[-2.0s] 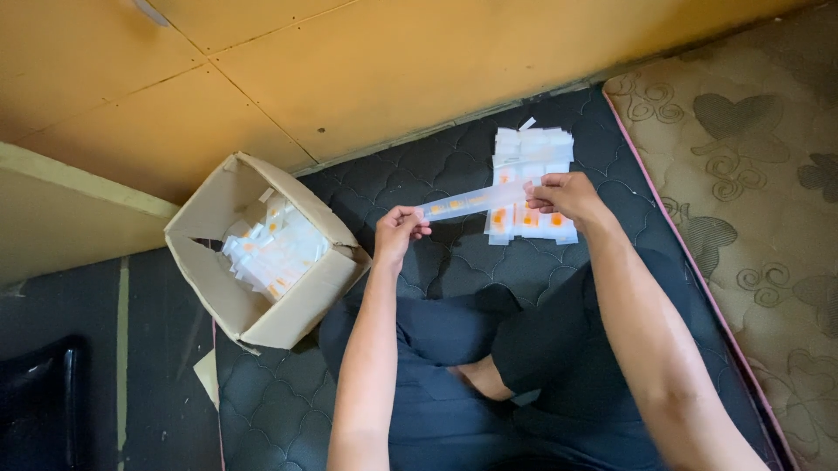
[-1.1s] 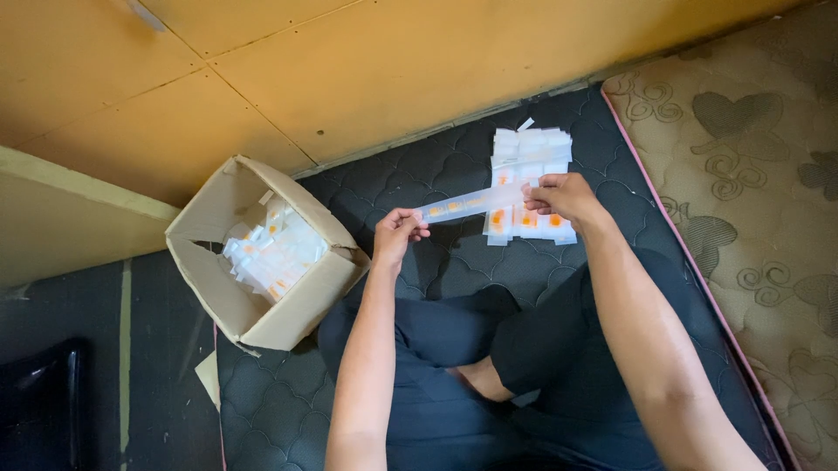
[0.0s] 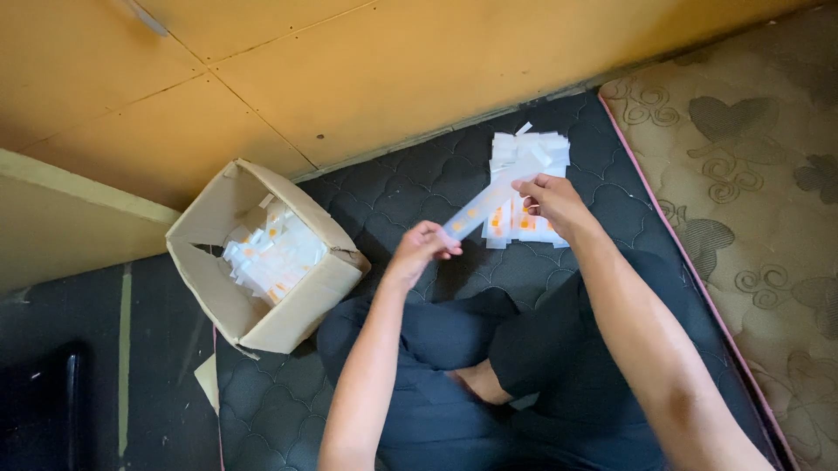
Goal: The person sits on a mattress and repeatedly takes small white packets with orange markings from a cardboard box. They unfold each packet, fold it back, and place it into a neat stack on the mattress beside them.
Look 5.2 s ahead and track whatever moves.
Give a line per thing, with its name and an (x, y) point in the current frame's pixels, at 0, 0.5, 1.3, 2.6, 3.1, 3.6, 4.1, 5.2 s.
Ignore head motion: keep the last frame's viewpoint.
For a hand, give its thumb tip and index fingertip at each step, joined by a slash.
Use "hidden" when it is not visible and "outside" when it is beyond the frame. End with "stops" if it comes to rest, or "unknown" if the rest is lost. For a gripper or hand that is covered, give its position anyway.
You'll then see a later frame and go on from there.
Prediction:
translucent white packet with orange markings: (492, 198) (490, 210) (461, 192) (470, 197) (469, 196) (474, 196) (469, 191) (460, 194)
left hand: (451, 240)/(448, 232) (478, 212)/(483, 207) (453, 168)/(453, 167) (457, 160)/(459, 159) (452, 158)/(457, 155) (470, 167)/(461, 160) (454, 160)/(454, 154) (430, 172)/(431, 170)
right hand: (518, 189)/(521, 194) (496, 205)/(495, 203) (475, 234)/(478, 233) (486, 257)/(486, 261) (486, 252)/(489, 252) (485, 244)/(482, 248) (485, 256)/(497, 243) (504, 242)/(502, 232)

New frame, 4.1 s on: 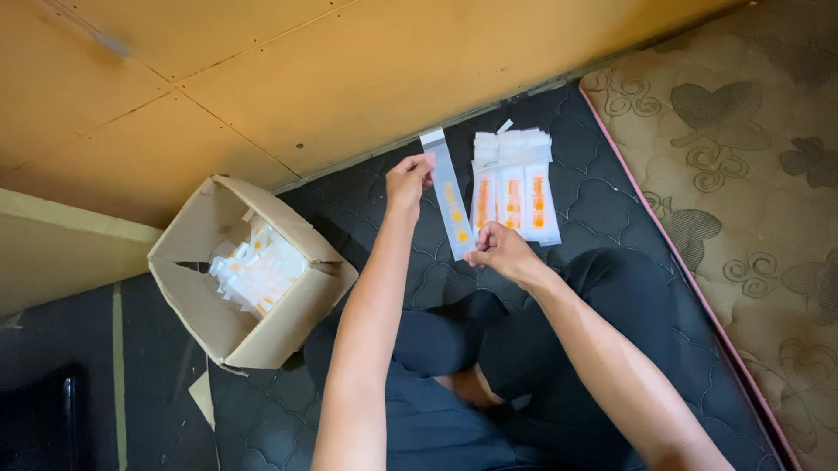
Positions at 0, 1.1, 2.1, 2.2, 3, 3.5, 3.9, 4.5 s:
translucent white packet with orange markings: (448, 195) (438, 198) (455, 209) (456, 210) (454, 213) (452, 212) (448, 216) (434, 204)
left hand: (432, 163)/(432, 158) (407, 178)/(408, 175) (408, 231)/(417, 226) (409, 231)/(419, 226) (409, 229)/(413, 222) (412, 227)/(415, 223) (411, 230)/(416, 224) (393, 223)/(397, 216)
right hand: (467, 261)/(478, 246) (485, 246)/(483, 235) (519, 190)/(514, 184) (518, 190)/(514, 184) (517, 192)/(513, 186) (440, 231)/(439, 232) (450, 200)/(451, 223) (485, 183)/(487, 178)

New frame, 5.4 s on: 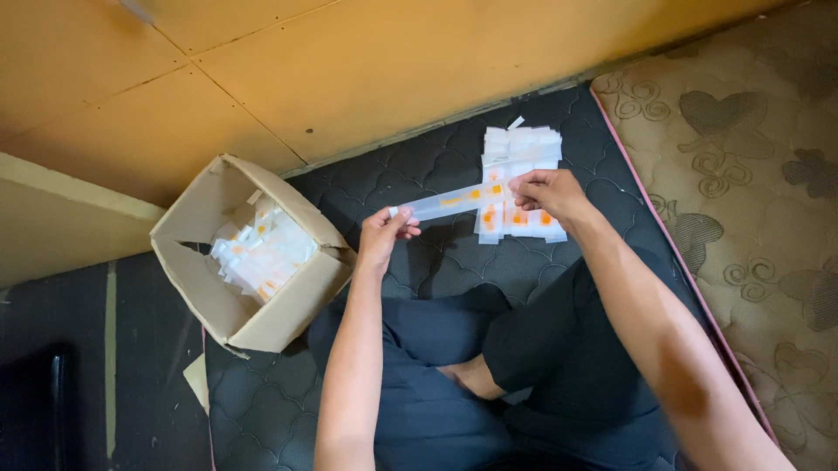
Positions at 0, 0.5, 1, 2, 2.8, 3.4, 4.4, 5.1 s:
translucent white packet with orange markings: (454, 201) (456, 201) (474, 190) (484, 222) (466, 209) (458, 207) (480, 199) (481, 199)
left hand: (407, 211)/(410, 211) (410, 214)/(412, 212) (454, 241)/(449, 232) (476, 171)/(476, 180) (460, 151)/(458, 159) (414, 175)/(412, 177) (422, 212)/(423, 207) (420, 215)/(422, 211)
right hand: (518, 189)/(513, 184) (519, 191)/(515, 186) (491, 189)/(491, 185) (479, 230)/(482, 232) (476, 261)/(476, 260) (497, 232)/(502, 237) (535, 188)/(534, 195) (533, 188)/(533, 193)

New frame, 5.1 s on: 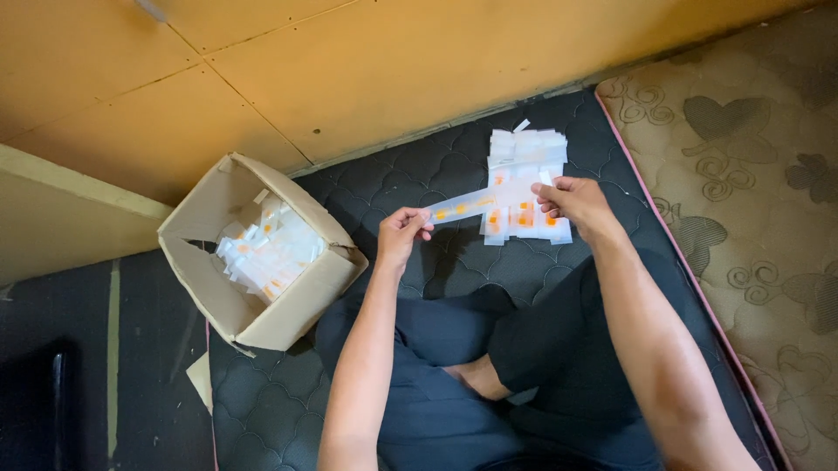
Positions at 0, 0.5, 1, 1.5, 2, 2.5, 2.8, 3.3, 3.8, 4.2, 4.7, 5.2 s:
translucent white packet with orange markings: (487, 200) (503, 208) (482, 201) (480, 202) (499, 196) (523, 145) (571, 143) (536, 177) (516, 189) (515, 192) (513, 188) (509, 188)
left hand: (426, 215)/(429, 211) (436, 223)/(439, 219) (424, 217)/(426, 214) (428, 223)/(431, 220) (455, 237)/(452, 230) (519, 233)/(510, 226) (507, 203)/(503, 199) (507, 174)/(511, 156) (503, 164)/(511, 156) (512, 157)/(517, 150) stops
right hand: (538, 190)/(538, 195) (456, 221)/(457, 233) (504, 187)/(504, 202) (521, 183)/(520, 186) (490, 205)/(492, 209) (530, 154)/(535, 125) (575, 148)/(587, 116) (547, 160)/(547, 146) (533, 206)/(526, 202) (531, 189)/(526, 184) (543, 193)/(534, 190) (530, 171)/(531, 166)

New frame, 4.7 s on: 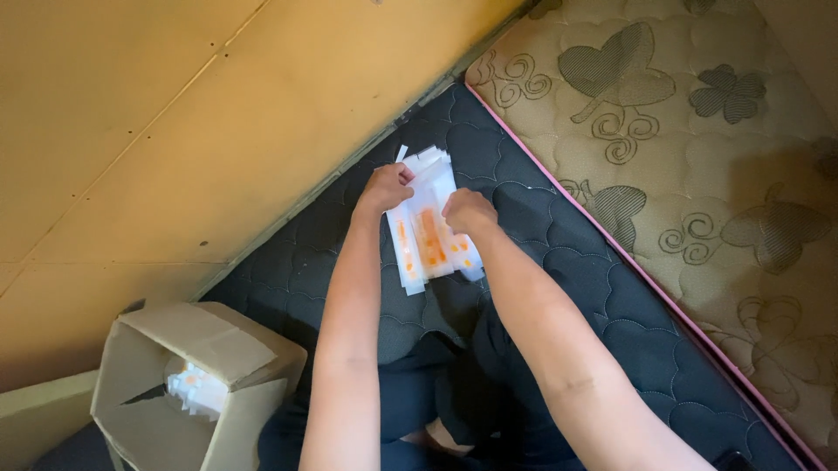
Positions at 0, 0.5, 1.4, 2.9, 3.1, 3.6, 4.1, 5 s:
left hand: (410, 195)/(414, 183) (411, 195)/(411, 185) (415, 203)/(414, 191) (99, 396)/(102, 396) (181, 387)/(173, 377) (258, 389)/(240, 357) (267, 385)/(268, 372) (185, 417)/(188, 409)
right hand: (454, 218)/(446, 216) (431, 202)/(431, 195) (437, 225)/(440, 227) (160, 411)/(162, 403) (149, 431)/(153, 416) (250, 391)/(249, 365) (279, 380)/(278, 376) (172, 419)/(178, 407)

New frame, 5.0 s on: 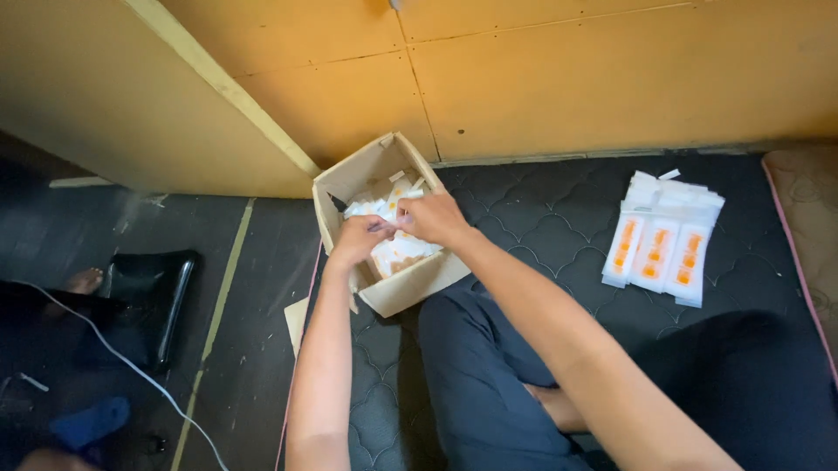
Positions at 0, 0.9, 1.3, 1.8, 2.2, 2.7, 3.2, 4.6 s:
translucent white packet with orange markings: (392, 228) (617, 224) (624, 234) (610, 231) (611, 233) (611, 234) (650, 249) (623, 227)
left hand: (394, 231)/(393, 228) (548, 220)/(553, 218) (571, 229)/(574, 226) (554, 228)/(554, 225) (552, 229)/(553, 224) (554, 230)/(553, 225) (606, 268)/(607, 259) (624, 179)/(623, 178)
right hand: (400, 223)/(407, 218) (685, 230)/(687, 222) (691, 239)/(692, 233) (679, 236)/(674, 232) (677, 238)/(675, 234) (675, 239)/(673, 236) (687, 204)/(684, 201) (624, 271)/(629, 270)

